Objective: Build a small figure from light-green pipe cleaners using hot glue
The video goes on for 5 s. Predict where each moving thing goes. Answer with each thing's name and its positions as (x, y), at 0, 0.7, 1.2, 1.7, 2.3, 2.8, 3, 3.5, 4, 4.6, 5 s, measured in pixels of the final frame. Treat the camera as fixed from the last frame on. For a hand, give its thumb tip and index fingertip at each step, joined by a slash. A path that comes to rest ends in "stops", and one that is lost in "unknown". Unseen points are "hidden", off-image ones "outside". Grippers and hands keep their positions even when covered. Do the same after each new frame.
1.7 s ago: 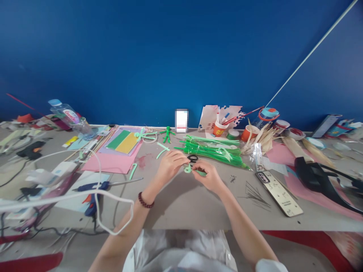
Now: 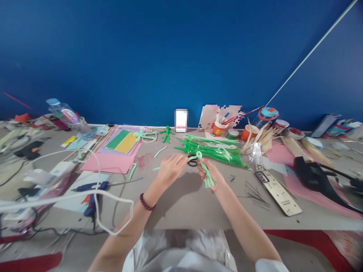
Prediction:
light-green pipe cleaner figure: (202, 163) (198, 161) (196, 169) (191, 170) (200, 165) (200, 164) (200, 164) (198, 161) (196, 163) (195, 168) (191, 172)
right hand: (200, 158)/(200, 164) (200, 162)/(200, 162) (194, 169)/(191, 169) (192, 172)/(191, 173) (199, 162)/(198, 167) (198, 159)/(198, 165) (198, 160)/(198, 165) (199, 160)/(199, 163) (198, 165)/(197, 165) (196, 170)/(191, 169) (194, 173)/(192, 175)

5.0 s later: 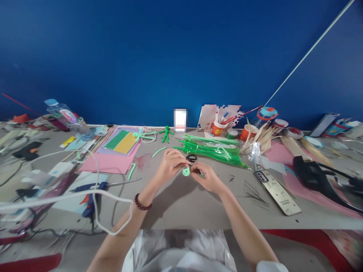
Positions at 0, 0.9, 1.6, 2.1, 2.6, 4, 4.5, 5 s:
light-green pipe cleaner figure: (190, 172) (198, 166) (195, 166) (194, 169) (189, 172) (195, 165) stops
right hand: (193, 173)/(191, 175) (197, 164)/(196, 166) (193, 164)/(194, 167) (193, 171)/(192, 170) (192, 175)/(190, 177) (195, 163)/(195, 165) (197, 164)/(196, 165) (198, 166)/(194, 165)

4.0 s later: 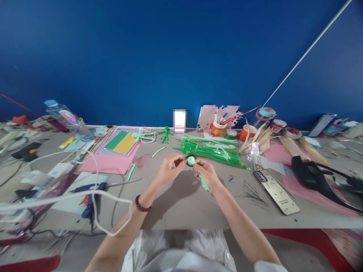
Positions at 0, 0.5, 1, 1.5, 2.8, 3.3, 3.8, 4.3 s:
left hand: (186, 162)/(185, 165) (186, 163)/(187, 163) (188, 165)/(187, 165) (189, 165)/(189, 166) (187, 165)/(191, 157) (188, 167)/(191, 159) (189, 169)/(190, 162) (183, 160)/(186, 157)

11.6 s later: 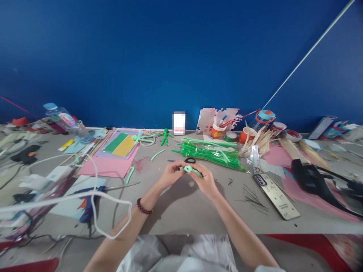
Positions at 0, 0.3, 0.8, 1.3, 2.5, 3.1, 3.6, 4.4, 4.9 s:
right hand: (190, 172)/(187, 166) (194, 166)/(191, 164) (196, 164)/(194, 167) (190, 171)/(190, 173) (194, 170)/(191, 176) (193, 167)/(194, 177) (192, 168)/(194, 179) (193, 168)/(194, 175) (193, 167)/(190, 170)

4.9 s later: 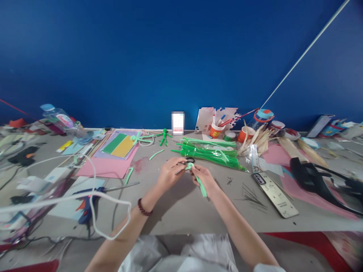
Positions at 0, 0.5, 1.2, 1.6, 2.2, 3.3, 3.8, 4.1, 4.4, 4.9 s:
right hand: (192, 167)/(189, 170) (191, 169)/(191, 159) (192, 168)/(193, 164) (193, 168)/(192, 162) (190, 171)/(190, 163) (191, 169)/(189, 165) (188, 172)/(185, 168) (185, 175)/(184, 169) (185, 175)/(184, 170) (184, 176)/(182, 172)

